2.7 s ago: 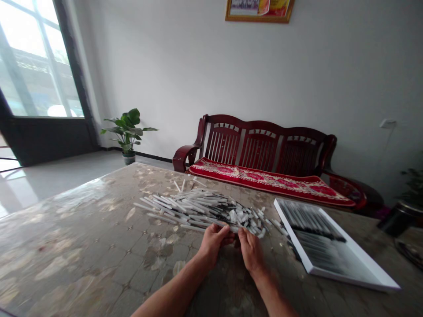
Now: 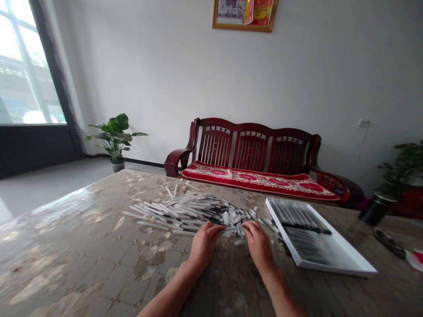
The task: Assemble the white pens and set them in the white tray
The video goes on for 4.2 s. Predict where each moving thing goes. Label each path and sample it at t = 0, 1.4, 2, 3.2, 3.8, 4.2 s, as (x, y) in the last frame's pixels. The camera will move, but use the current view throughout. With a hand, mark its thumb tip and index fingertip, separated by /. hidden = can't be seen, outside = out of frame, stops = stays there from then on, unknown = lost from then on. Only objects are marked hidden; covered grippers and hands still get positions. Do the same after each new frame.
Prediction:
white pen: (227, 228) (230, 230) (305, 228) hidden hidden hidden
white pen: hidden hidden hidden hidden (199, 222) (208, 223)
left hand: (218, 233)/(225, 228) (212, 228)/(215, 218) (209, 229)/(213, 224) (197, 221)/(201, 220) (200, 223)/(204, 222) (207, 219)/(209, 222)
right hand: (245, 227)/(240, 226) (250, 234)/(245, 232) (316, 230)/(309, 229) (212, 216)/(212, 215) (212, 216)/(212, 216) (216, 224)/(212, 223)

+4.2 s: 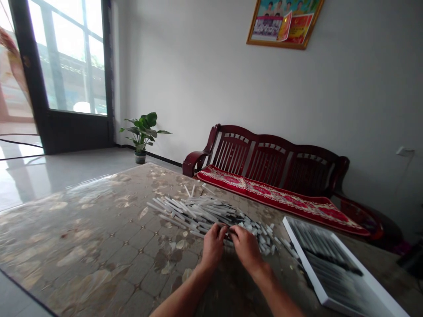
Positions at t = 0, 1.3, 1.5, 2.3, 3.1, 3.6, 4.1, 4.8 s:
white pen: (225, 231) (225, 233) (226, 232) (227, 235) (235, 238) stops
left hand: (226, 226)/(227, 230) (217, 223)/(217, 227) (217, 223)/(217, 227) (231, 225)/(226, 230) (236, 235)/(232, 237) stops
right hand: (233, 233)/(228, 231) (256, 248)/(249, 247) (255, 249)/(249, 248) (261, 253)/(252, 251) (293, 256)/(285, 242) (301, 261)/(296, 252) (290, 245)/(287, 238) (272, 237)/(268, 235)

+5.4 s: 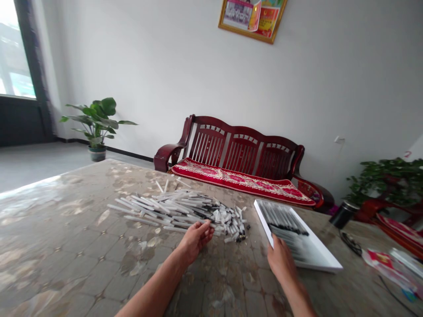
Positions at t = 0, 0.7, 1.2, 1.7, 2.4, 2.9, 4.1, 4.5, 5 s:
white pen: (209, 225) (211, 226) (211, 226) (215, 227) stops
left hand: (210, 222)/(206, 224) (211, 223)/(208, 225) (213, 225)/(211, 224) (216, 226)/(213, 226) (218, 227)/(214, 228) (220, 228)/(217, 231) (221, 229)/(218, 232) (221, 228)/(216, 232) (209, 231)/(213, 227)
right hand: (271, 244)/(271, 235) (240, 239)/(237, 238) (230, 227)/(228, 226) (223, 229)/(221, 228) (224, 230)/(220, 237) (224, 229)/(221, 238) (225, 227)/(220, 239) (223, 227)/(220, 240) (225, 228)/(222, 243)

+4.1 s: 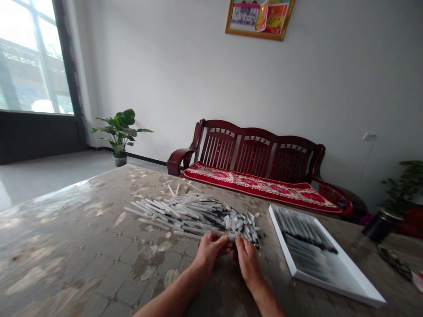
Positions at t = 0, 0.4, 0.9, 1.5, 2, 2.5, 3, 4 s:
white pen: (229, 237) (230, 237) (227, 236) (219, 235) (218, 235) (221, 232) (227, 232) (293, 234)
left hand: (231, 236)/(229, 239) (232, 235)/(227, 239) (219, 237)/(224, 234) (213, 220)/(211, 228) (214, 220)/(210, 228) (217, 222)/(213, 230) (221, 228)/(218, 230) (223, 227)/(221, 232)
right hand: (236, 235)/(231, 247) (234, 234)/(231, 247) (236, 236)/(234, 251) (231, 242)/(225, 240) (236, 242)/(228, 244) (239, 236)/(232, 232) (235, 237)/(230, 236) (299, 237)/(293, 237)

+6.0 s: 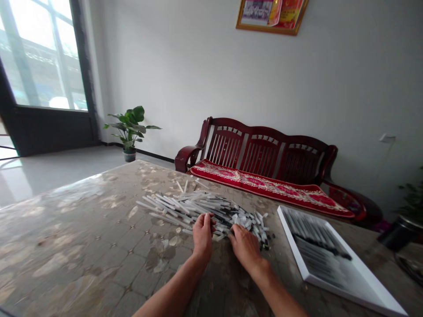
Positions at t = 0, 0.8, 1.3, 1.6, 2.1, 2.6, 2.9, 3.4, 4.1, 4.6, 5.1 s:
white pen: (209, 220) (207, 220) (215, 223) (211, 220) (208, 209) (213, 213) (216, 216) (223, 221) (224, 223) (228, 228) (227, 232)
left hand: (210, 211)/(213, 216) (206, 212)/(208, 215) (222, 217)/(221, 219) (212, 213)/(212, 219) (212, 213)/(212, 213) unknown
right hand: (232, 234)/(230, 233) (221, 233)/(219, 231) (228, 228)/(224, 227) (235, 234)/(230, 235) (237, 238)/(231, 236) (238, 234)/(232, 235) (242, 227)/(238, 226) (247, 225)/(242, 224) (244, 227)/(239, 227) (240, 229)/(235, 225) (241, 217)/(232, 211)

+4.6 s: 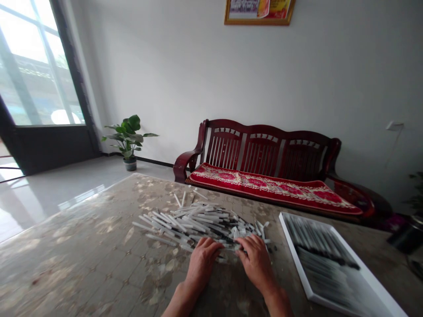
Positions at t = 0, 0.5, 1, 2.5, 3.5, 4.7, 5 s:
white pen: (227, 246) (225, 250) (226, 245) (231, 264) (238, 255) (238, 251) (242, 253)
left hand: (220, 250)/(225, 249) (222, 253)/(226, 252) (221, 250)/(225, 246) (228, 254)/(226, 258) (235, 248)/(231, 248) (237, 244)/(234, 245) (242, 247)/(238, 248)
right hand: (239, 247)/(234, 242) (238, 236)/(230, 227) (228, 243)/(229, 250) (260, 262)/(258, 262) (247, 257)/(247, 253) (246, 250)/(245, 249) (249, 249)/(246, 253)

